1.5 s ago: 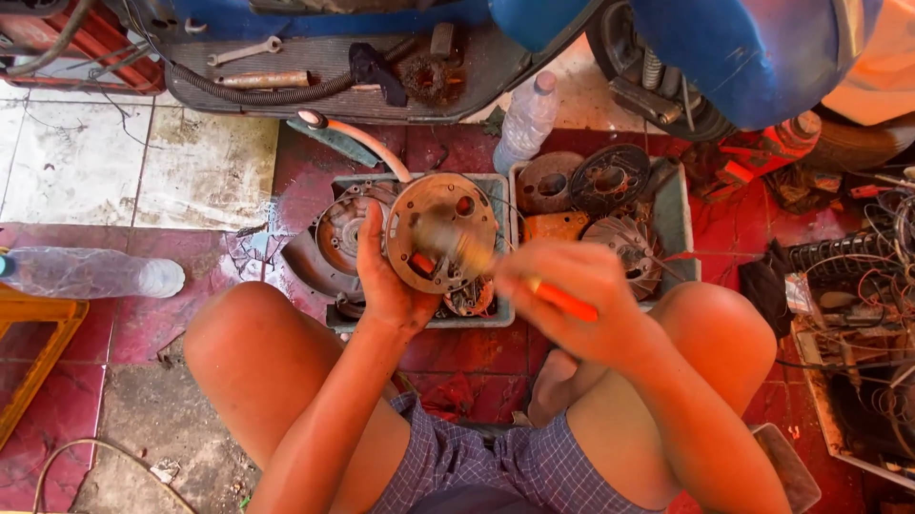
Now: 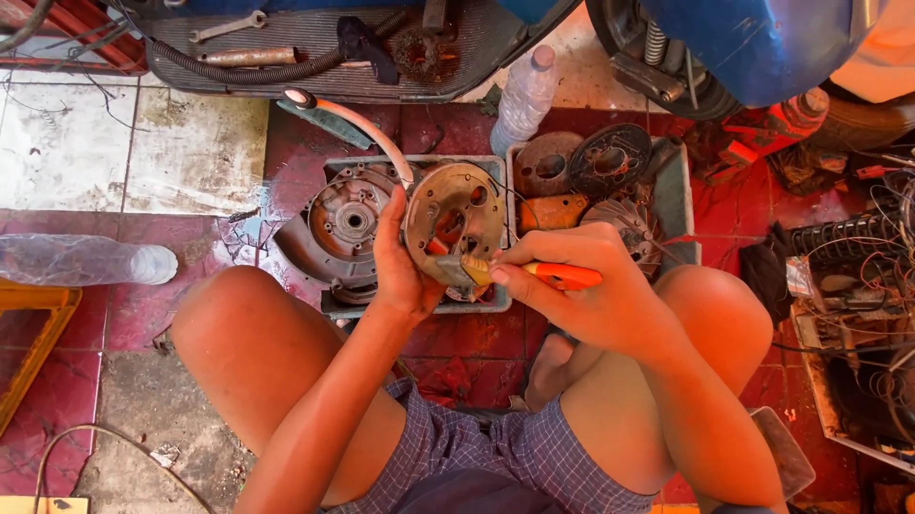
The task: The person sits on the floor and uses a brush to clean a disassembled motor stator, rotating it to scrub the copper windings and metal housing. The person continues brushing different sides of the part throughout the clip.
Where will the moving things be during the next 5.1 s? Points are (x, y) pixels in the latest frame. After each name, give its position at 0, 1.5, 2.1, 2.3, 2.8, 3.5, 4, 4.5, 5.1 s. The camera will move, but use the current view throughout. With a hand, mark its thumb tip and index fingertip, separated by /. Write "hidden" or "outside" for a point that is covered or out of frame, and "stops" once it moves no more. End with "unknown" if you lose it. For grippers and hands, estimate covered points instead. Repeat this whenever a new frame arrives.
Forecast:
round metal stator plate with copper coils: (455, 224) (444, 216) (464, 237) (465, 235) (462, 230) (464, 236) (470, 235) (470, 237) (462, 230)
paintbrush with orange and yellow handle: (515, 273) (524, 231) (533, 253) (525, 281) (529, 241) (516, 262) (545, 220) (538, 234) (515, 264)
left hand: (393, 190)/(449, 176) (388, 181)/(440, 170) (421, 197)/(470, 190) (419, 198)/(465, 191) (411, 188)/(464, 182) (415, 195)/(465, 193) (423, 195)/(478, 191) (425, 197)/(472, 198) (415, 193)/(461, 189)
right hand: (502, 270)/(495, 278) (511, 235)/(504, 239) (517, 261)/(513, 267) (513, 280)/(521, 295) (513, 237)/(516, 251) (502, 257)/(497, 266) (533, 221)/(526, 223) (517, 233)/(512, 229) (497, 256)/(493, 273)

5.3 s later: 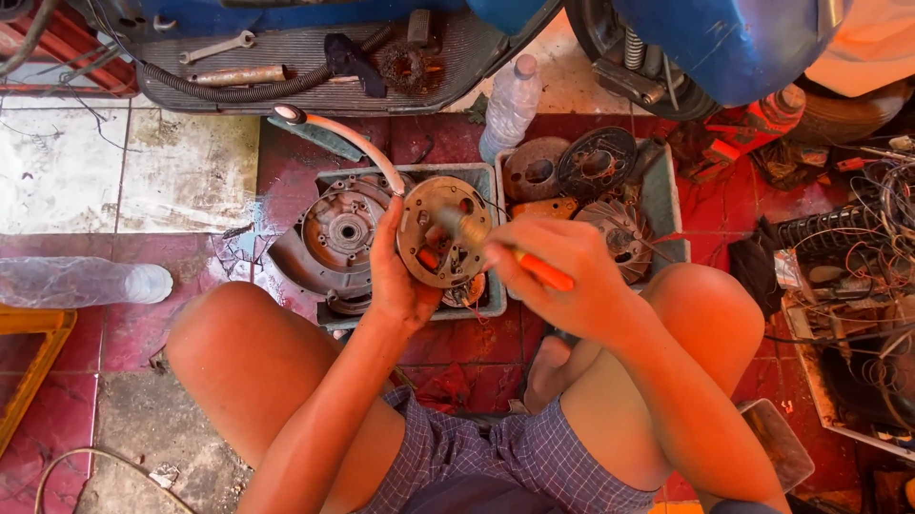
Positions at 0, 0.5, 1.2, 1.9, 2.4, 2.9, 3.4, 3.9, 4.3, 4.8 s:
round metal stator plate with copper coils: (443, 231) (440, 215) (421, 197) (428, 212) (418, 211) (425, 223) (440, 230) (432, 227) (434, 226) (428, 221)
paintbrush with orange and yellow handle: (505, 248) (518, 201) (508, 229) (525, 239) (498, 234) (513, 234) (495, 227) (491, 213) (483, 250) (510, 198)
left hand: (392, 207)/(436, 201) (382, 176)/(437, 169) (352, 166)/(399, 170) (369, 184)/(411, 167) (355, 177)/(388, 186) (364, 192)/(411, 190) (379, 195)/(416, 192) (375, 191)/(419, 190) (371, 193)/(414, 190) (373, 182)/(421, 182)
right hand: (488, 250)/(483, 253) (509, 212)/(498, 203) (502, 245)/(490, 235) (516, 234)/(512, 248) (495, 237)/(478, 231) (504, 244)/(484, 240) (483, 238)/(465, 216) (490, 228)/(469, 204) (480, 262)/(456, 245) (497, 217)/(481, 181)

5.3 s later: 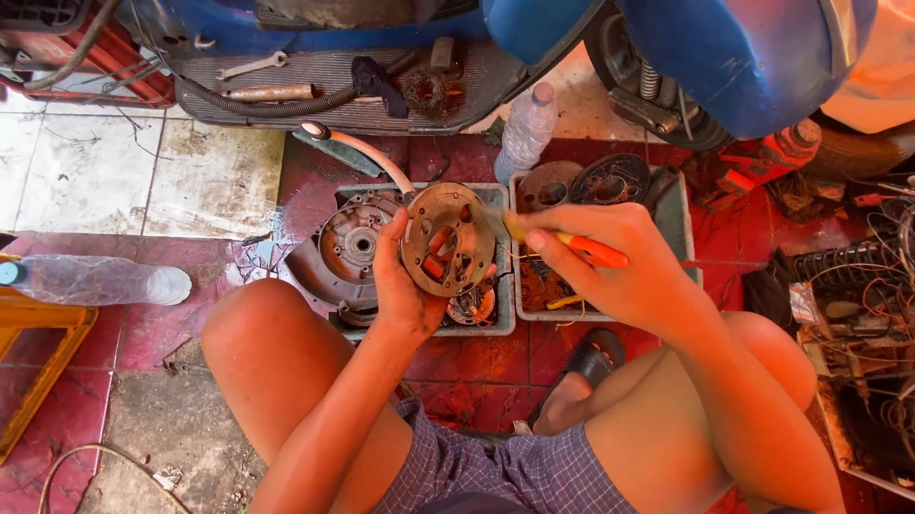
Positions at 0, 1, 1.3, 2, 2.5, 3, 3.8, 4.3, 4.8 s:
round metal stator plate with copper coils: (446, 238) (433, 235) (430, 239) (431, 235) (432, 235) (439, 237) (462, 252) (463, 253) (452, 249)
paintbrush with orange and yellow handle: (546, 236) (536, 260) (531, 275) (518, 265) (516, 261) (511, 273) (519, 249) (525, 252) (523, 257)
left hand: (399, 203)/(443, 197) (384, 203)/(422, 206) (384, 199)/(423, 203) (382, 205)/(414, 202) (383, 204)/(417, 200) (388, 203)/(431, 209) (418, 213)/(455, 224) (418, 215)/(456, 222) (406, 203)/(451, 207)
right hand: (530, 233)/(512, 226) (530, 254)/(517, 263) (518, 270)/(503, 281) (501, 263)/(485, 271) (501, 264)/(484, 269) (489, 273)/(471, 273) (513, 260)/(493, 252) (521, 248)/(499, 250) (512, 257)/(494, 259)

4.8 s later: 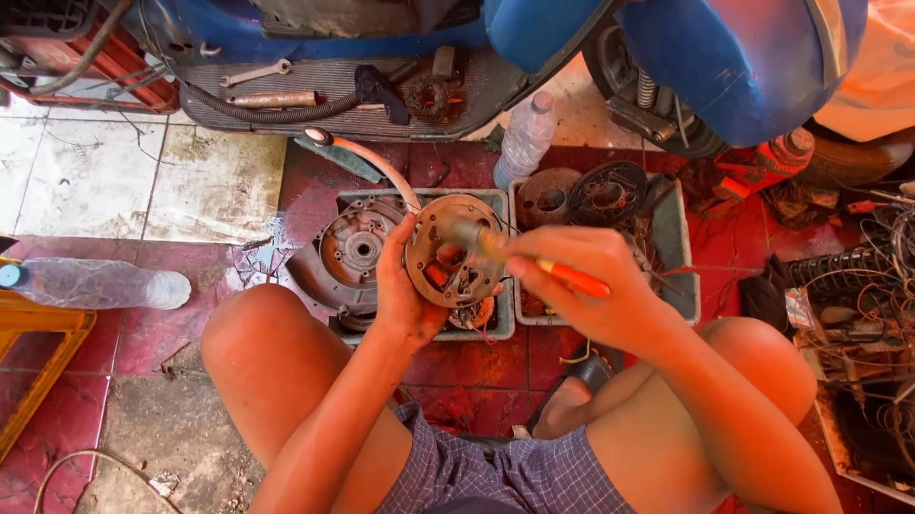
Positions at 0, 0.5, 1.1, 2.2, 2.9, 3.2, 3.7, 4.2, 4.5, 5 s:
round metal stator plate with copper coils: (455, 251) (462, 260) (456, 250) (442, 288) (408, 274) (416, 267) (419, 270) (414, 272) (424, 275) (428, 273)
paintbrush with orange and yellow handle: (525, 258) (555, 231) (537, 256) (523, 332) (526, 295) (526, 281) (527, 289) (513, 280) (524, 275) (525, 276)
left hand: (410, 206)/(454, 211) (421, 223)/(465, 215) (408, 214)/(460, 211) (398, 270)/(439, 250) (356, 259)/(384, 242) (363, 249)/(401, 231) (371, 253)/(406, 235) (361, 254)/(406, 232) (375, 254)/(419, 232) (384, 254)/(426, 232)
right hand: (514, 258)/(497, 260) (548, 221)/(530, 217) (520, 262)/(504, 251) (502, 351)/(505, 326) (507, 289)/(505, 308) (511, 275)/(500, 289) (510, 287)/(542, 308) (505, 290)/(486, 283) (510, 288)/(494, 278) (515, 291)/(500, 275)

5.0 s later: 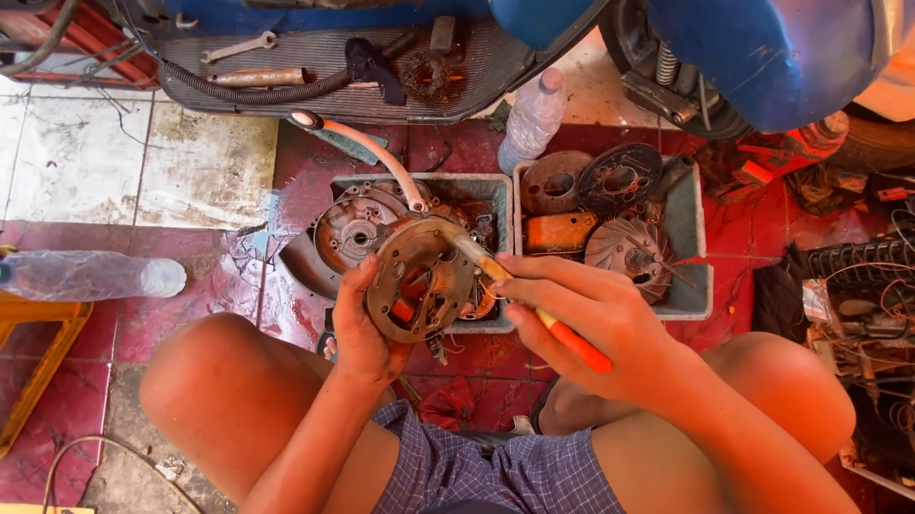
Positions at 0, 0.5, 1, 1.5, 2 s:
round metal stator plate with copper coils: (420, 278) (417, 293) (423, 304) (425, 279) (423, 276)
paintbrush with orange and yellow handle: (523, 296) (561, 305) (575, 307) (559, 312) (541, 302)
left hand: (372, 260)/(419, 232) (377, 277)/(414, 256) (369, 280)/(423, 264) (363, 254)/(418, 236) (363, 251)/(409, 232)
right hand: (512, 312)/(495, 294) (537, 295)/(539, 316) (563, 331)/(548, 317) (541, 330)/(537, 321) (520, 321)/(520, 312)

